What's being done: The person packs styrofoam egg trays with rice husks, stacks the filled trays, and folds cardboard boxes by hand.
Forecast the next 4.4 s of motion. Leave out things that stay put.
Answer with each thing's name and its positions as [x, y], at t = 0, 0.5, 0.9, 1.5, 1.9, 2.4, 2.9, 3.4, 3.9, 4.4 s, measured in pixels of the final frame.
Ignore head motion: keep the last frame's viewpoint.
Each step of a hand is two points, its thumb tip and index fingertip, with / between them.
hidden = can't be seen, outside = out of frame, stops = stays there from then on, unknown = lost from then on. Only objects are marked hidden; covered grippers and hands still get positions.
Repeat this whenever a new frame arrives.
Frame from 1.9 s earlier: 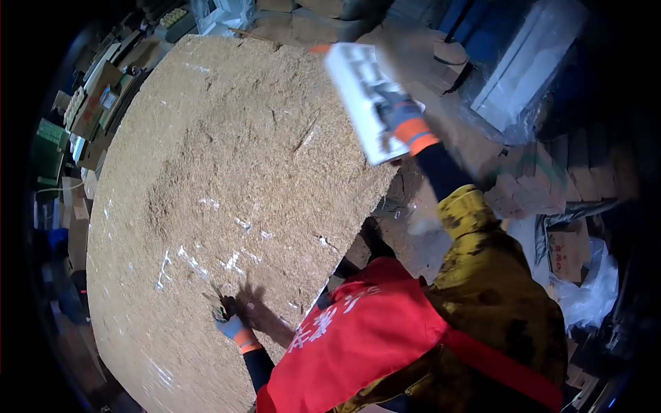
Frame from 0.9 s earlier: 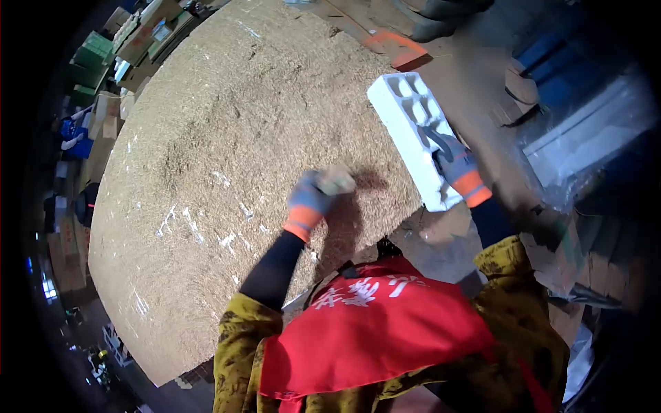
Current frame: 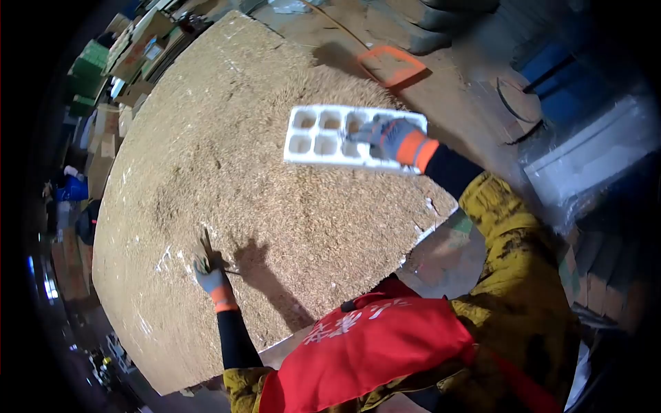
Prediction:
empty white foam egg tray: [353, 137] [258, 187] [265, 105] [161, 236] [148, 237] [259, 55] [244, 105] [241, 122] [175, 215] [154, 172]
bunch of cardboard and paper scraps: [210, 256] [232, 289] [235, 283] [236, 287] [239, 288] [240, 287] [230, 283] [162, 196] [165, 346] [203, 360]
small green and white paper scrap: hidden hidden hidden hidden hidden [158, 202] [158, 202] [155, 199] [163, 339] [195, 354]
left hand: [219, 255]/[207, 250] [241, 287]/[226, 285] [242, 284]/[229, 285] [245, 286]/[230, 289] [250, 285]/[230, 286] [248, 280]/[235, 285] [231, 285]/[224, 284] [166, 202]/[162, 209] [169, 346]/[173, 344] [205, 360]/[210, 356]
right hand: [374, 148]/[355, 138] [280, 183]/[277, 177] [263, 111]/[264, 107] [173, 235]/[166, 230] [153, 243]/[154, 240] [258, 57]/[255, 52] [254, 101]/[245, 94] [251, 121]/[239, 112] [184, 231]/[179, 225] [150, 191]/[150, 182]

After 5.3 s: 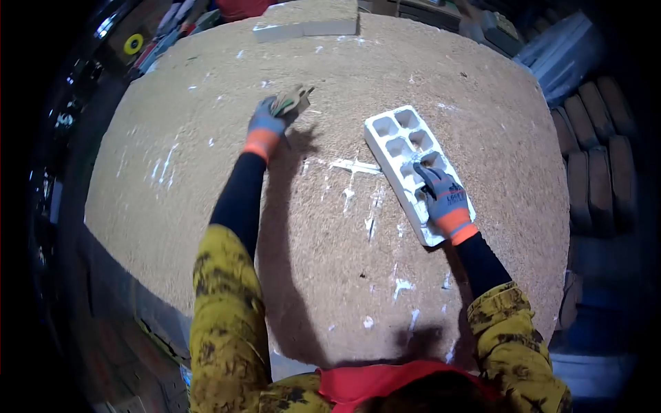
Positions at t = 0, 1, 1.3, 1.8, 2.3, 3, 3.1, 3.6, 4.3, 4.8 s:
empty white foam egg tray: [418, 173] [397, 168] [400, 164] [389, 166] [307, 104] [260, 205] [370, 196] [539, 313] [548, 289] [477, 385]
bunch of cardboard and paper scraps: [292, 102] [287, 106] [307, 97] [146, 211] [200, 311] [209, 310] [210, 310] [261, 398] outside outside
left hand: [291, 112]/[276, 99] [281, 119]/[276, 101] [298, 107]/[298, 90] [153, 210]/[158, 203] [206, 309]/[214, 312] [210, 304]/[217, 313] [212, 307]/[221, 299] [269, 402]/[259, 390] outside outside
right hand: [430, 192]/[419, 168] [402, 189]/[399, 163] [412, 187]/[404, 162] [389, 181]/[387, 160] [304, 119]/[300, 109] [257, 216]/[255, 207] [360, 217]/[361, 207] [534, 320]/[541, 307] [542, 302]/[544, 293] [475, 393]/[476, 385]

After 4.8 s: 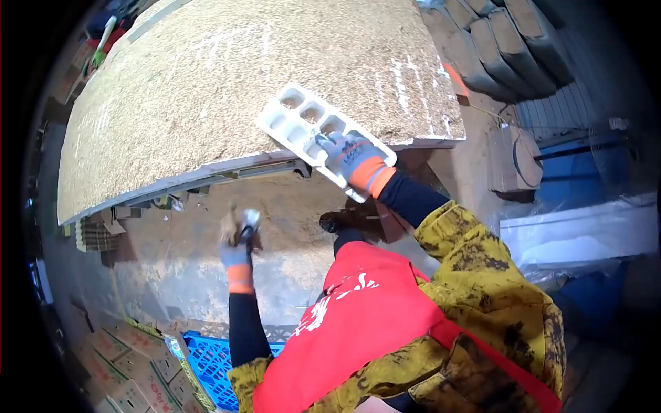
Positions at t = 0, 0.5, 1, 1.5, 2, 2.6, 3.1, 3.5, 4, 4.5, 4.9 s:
empty white foam egg tray: [324, 140] [443, 94] [422, 80] [203, 275] [304, 349] [307, 218] stops
bunch of cardboard and paper scraps: [242, 225] [328, 105] [330, 97] [314, 409] outside [377, 409] hidden hidden hidden hidden hidden
left hand: [246, 227]/[231, 211] [321, 112]/[312, 97] [328, 107]/[315, 99] [314, 408]/[313, 409] outside/[397, 412] [374, 409]/[373, 404] [366, 389]/[361, 392] [288, 396]/[285, 393] [187, 294]/[185, 286] [276, 190]/[288, 186] [289, 121]/[312, 119]
right hand: [333, 156]/[330, 146] [449, 105]/[446, 92] [434, 92]/[428, 76] [215, 265]/[195, 272] [298, 352]/[291, 351] [295, 373]/[291, 370] [292, 367]/[288, 361] [268, 340]/[263, 331] [322, 293]/[325, 283] [434, 187]/[441, 179] [453, 105]/[450, 112]

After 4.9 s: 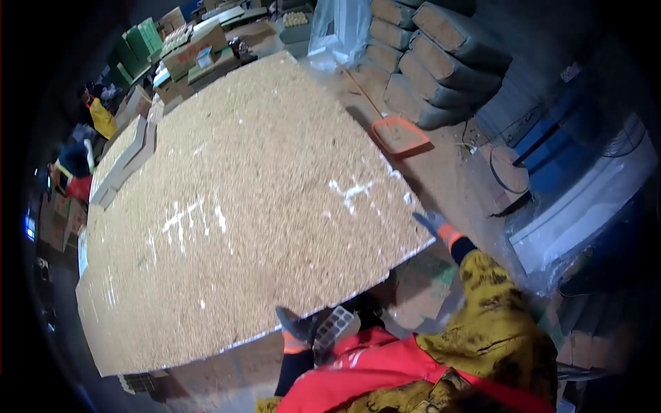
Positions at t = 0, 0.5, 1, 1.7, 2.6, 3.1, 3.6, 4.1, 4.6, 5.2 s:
husk-filled foam tray: [384, 219] [392, 216] [401, 220] [180, 291] [172, 272] [172, 272] hidden hidden hidden hidden
husk-filled foam tray: [336, 253] [343, 250] [335, 255] [152, 305] [145, 278] [145, 278] hidden hidden hidden hidden
husk-filled foam tray: [274, 281] [285, 281] [272, 279] [128, 314] [125, 272] [125, 272] hidden hidden hidden hidden
husk-filled foam tray: [346, 157] [346, 157] [346, 157] [346, 157] [348, 165] [343, 163] [206, 265] [159, 289] stops
husk-filled foam tray: [299, 184] [299, 184] [299, 184] [299, 184] [305, 192] [293, 193] [165, 287] [134, 302] stops
husk-filled foam tray: [248, 209] [248, 209] [248, 209] [248, 209] [252, 221] [238, 219] [129, 305] [116, 313] stops
left hand: [278, 307]/[296, 293] [295, 300]/[304, 288] [284, 306]/[297, 297] [150, 345]/[143, 340] [237, 235]/[245, 229] [256, 243]/[240, 234] [131, 329]/[134, 320] [102, 331]/[100, 329] [239, 188]/[220, 188] [227, 169]/[235, 169]
right hand: [413, 216]/[414, 216] [412, 207]/[407, 204] [433, 218]/[429, 213] [180, 294]/[190, 279] [370, 150]/[374, 150] [381, 169]/[380, 164] [228, 268]/[234, 248] [185, 259]/[193, 255] [350, 113]/[349, 115] [335, 115]/[334, 115]

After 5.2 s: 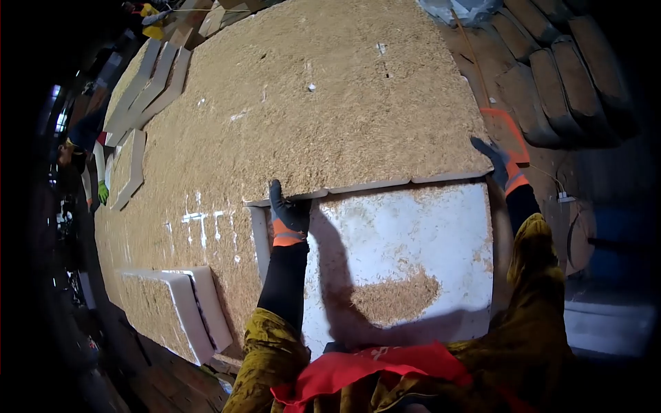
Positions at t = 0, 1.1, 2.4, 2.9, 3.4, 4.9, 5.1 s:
husk-filled foam tray: [446, 142] [163, 342] hidden [152, 321] stops
husk-filled foam tray: [367, 150] [141, 329] [120, 312] stops
husk-filled foam tray: [284, 163] [126, 307] [115, 304] stops
husk-filled foam tray: hidden hidden [118, 279] [118, 279] [113, 284] [115, 310] [115, 307]
husk-filled foam tray: hidden hidden [126, 280] [126, 280] [121, 286] [119, 294] [119, 294]
left hand: [274, 184]/[289, 174] [121, 331]/[124, 319] [127, 332]/[127, 331] [108, 285]/[111, 282] [105, 292]/[108, 289] [114, 308]/[118, 300] [100, 291]/[96, 280]
right hand: [477, 148]/[472, 137] [184, 380]/[173, 367] [125, 321]/[127, 322] [124, 310]/[120, 304] [115, 305]/[118, 302] [133, 340]/[138, 337] [112, 317]/[114, 313]

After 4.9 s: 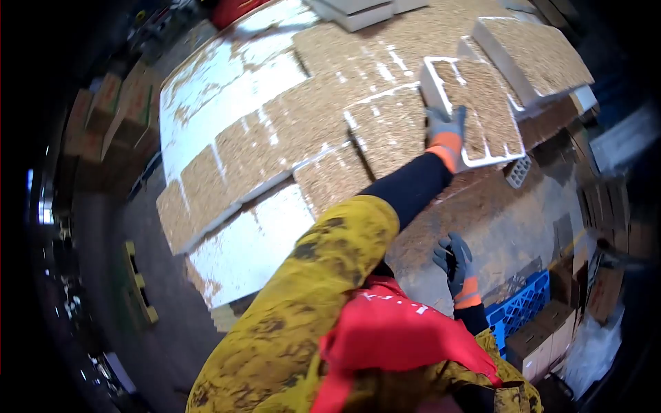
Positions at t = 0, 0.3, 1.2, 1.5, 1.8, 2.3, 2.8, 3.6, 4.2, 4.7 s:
husk-filled foam tray: [191, 204] [191, 204] [175, 221] [177, 219] [171, 224] [261, 170] [319, 166] [310, 163] [247, 177] [403, 116]
husk-filled foam tray: [248, 157] [248, 157] [215, 198] [213, 192] [209, 190] [349, 131] [429, 118] [452, 166] [452, 166] hidden
husk-filled foam tray: [307, 122] [307, 122] [230, 174] [231, 169] [233, 161] [459, 97] [501, 90] [503, 96] stops
left hand: [462, 110]/[446, 108] [306, 155]/[282, 133] [170, 242]/[173, 234] [167, 246]/[169, 237] [160, 241]/[167, 233] [229, 205]/[242, 192] [301, 212]/[299, 196] [301, 228]/[288, 202] [225, 228]/[241, 210] [376, 151]/[365, 140]
right hand: [457, 244]/[452, 236] [340, 251]/[334, 244] [235, 191]/[251, 189] [238, 195]/[255, 181] [244, 188]/[272, 169] [516, 154]/[509, 137] [536, 122]/[569, 112] [418, 192]/[398, 180] [415, 200]/[397, 183] [458, 231]/[465, 206]

